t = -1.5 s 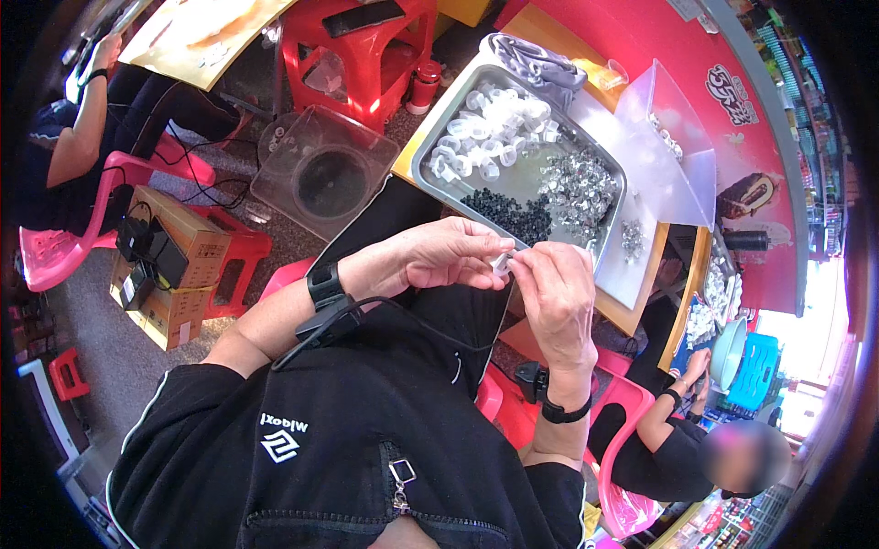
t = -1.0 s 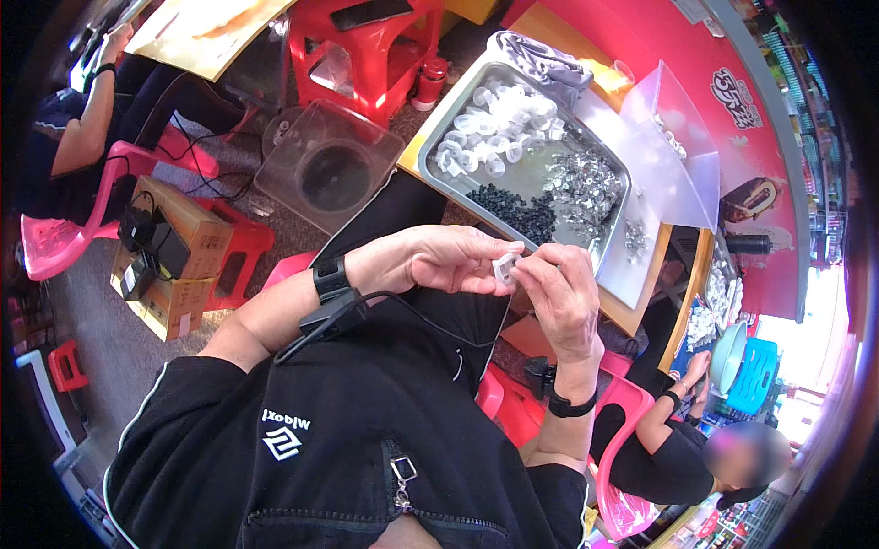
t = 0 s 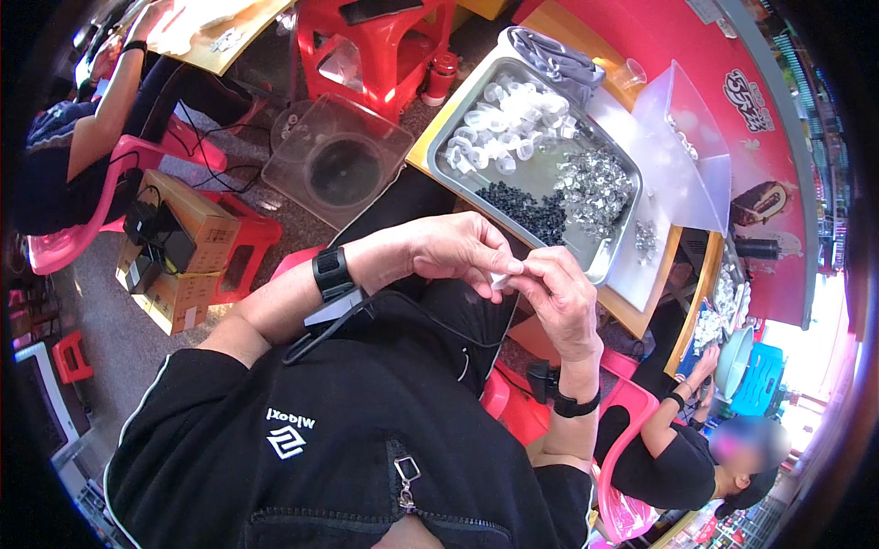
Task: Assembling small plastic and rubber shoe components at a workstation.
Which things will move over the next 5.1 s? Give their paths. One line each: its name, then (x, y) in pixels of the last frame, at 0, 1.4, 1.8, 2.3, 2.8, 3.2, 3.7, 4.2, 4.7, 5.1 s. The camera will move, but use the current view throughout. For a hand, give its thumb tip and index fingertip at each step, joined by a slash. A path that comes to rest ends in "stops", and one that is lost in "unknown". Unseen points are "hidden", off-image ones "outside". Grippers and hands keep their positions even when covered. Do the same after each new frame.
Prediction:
translucent white plastic cap: hidden (569, 133) (522, 187) (506, 220) (489, 227) (488, 231) (511, 221) (516, 211) (514, 216) (510, 219)
small black rubber insert: hidden hidden hidden hidden hidden hidden (567, 216) (531, 210) (516, 217) hidden
left hand: (514, 257)/(510, 274) (433, 203)/(453, 217) (482, 184)/(496, 193) (495, 211)/(495, 206) (480, 208)/(483, 210) (478, 212)/(487, 213) (503, 197)/(516, 205) (503, 191)/(516, 200) (503, 200)/(511, 203) (501, 196)/(512, 207)
right hand: (515, 278)/(524, 264) (561, 141)/(573, 124) (528, 195)/(529, 174) (506, 230)/(515, 222) (569, 242)/(573, 232) (570, 224)/(570, 219) (578, 224)/(571, 215) (538, 219)/(539, 209) (516, 234)/(522, 224) (515, 231)/(521, 214)

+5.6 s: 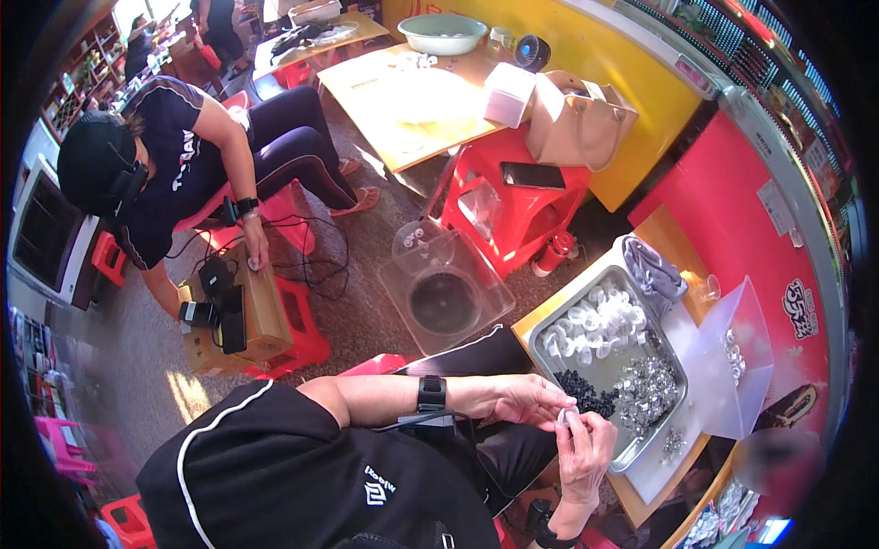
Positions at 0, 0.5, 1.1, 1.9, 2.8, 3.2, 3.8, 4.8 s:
translucent white plastic cap: (566, 414) (572, 395) (561, 408) (549, 400) (558, 409) (566, 410) (574, 407) (568, 411)
small silver metal clip: hidden hidden hidden hidden (615, 405) (622, 414) (625, 426) (575, 410)
left hand: (570, 395)/(570, 408) (571, 375)/(578, 384) (561, 389)/(566, 399) (552, 380)/(554, 393) (559, 390)/(564, 400) (567, 391)/(571, 400) (575, 386)/(580, 397) (581, 390)/(572, 405)
right hand: (559, 423)/(570, 412) (603, 416)/(613, 404) (634, 416)/(638, 411) (614, 412)/(618, 408) (613, 408)/(617, 405) (623, 417)/(628, 412) (628, 433)/(629, 422) (577, 417)/(585, 414)

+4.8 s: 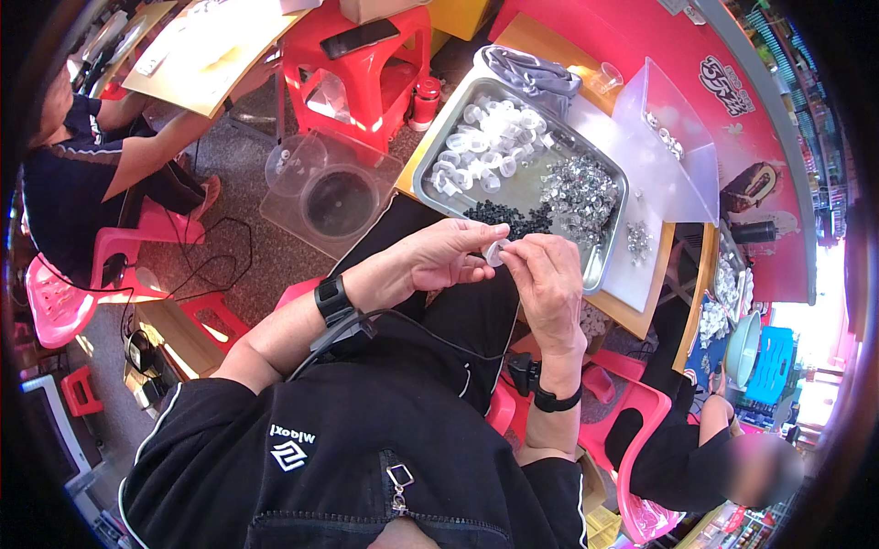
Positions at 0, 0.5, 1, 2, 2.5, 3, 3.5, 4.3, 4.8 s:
translucent white plastic cap: (496, 253) (485, 261) (485, 273) (480, 278) (483, 283) (480, 285) (480, 290) (457, 291) (445, 293)
left hand: (500, 224)/(499, 243) (494, 231)/(490, 253) (495, 244)/(482, 274) (488, 251)/(478, 280) (488, 255)/(479, 282) (489, 258)/(481, 286) (485, 260)/(479, 286) (461, 263)/(460, 288) (450, 263)/(445, 289)
right hand: (509, 255)/(515, 248) (493, 263)/(501, 255) (493, 271)/(496, 262) (484, 276)/(489, 269) (485, 285)/(491, 278) (487, 283)/(490, 276) (485, 286)/(490, 280) (459, 286)/(467, 281) (444, 290)/(453, 285)

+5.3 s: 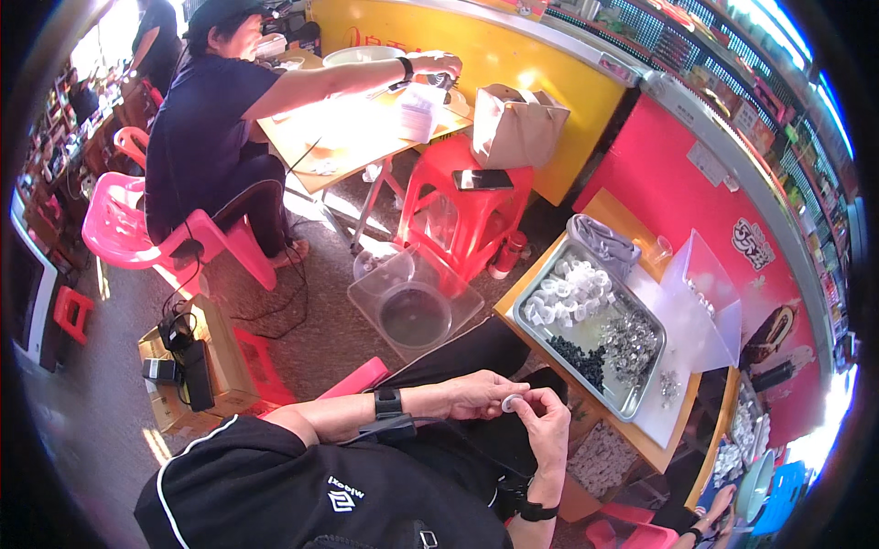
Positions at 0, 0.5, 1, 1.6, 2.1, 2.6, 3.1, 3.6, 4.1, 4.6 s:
left hand: (523, 380)/(514, 400) (518, 374)/(515, 393) (518, 375)/(513, 394) (511, 379)/(508, 397) (507, 389)/(497, 399) (506, 380)/(501, 397) (515, 381)/(505, 398) (510, 372)/(510, 389) (513, 379)/(511, 389) (512, 380)/(509, 386)
right hand: (513, 397)/(521, 398) (515, 397)/(520, 394) (521, 396)/(527, 392) (512, 399)/(519, 381) (504, 399)/(501, 372) (507, 400)/(513, 374) (509, 398)/(515, 395) stops

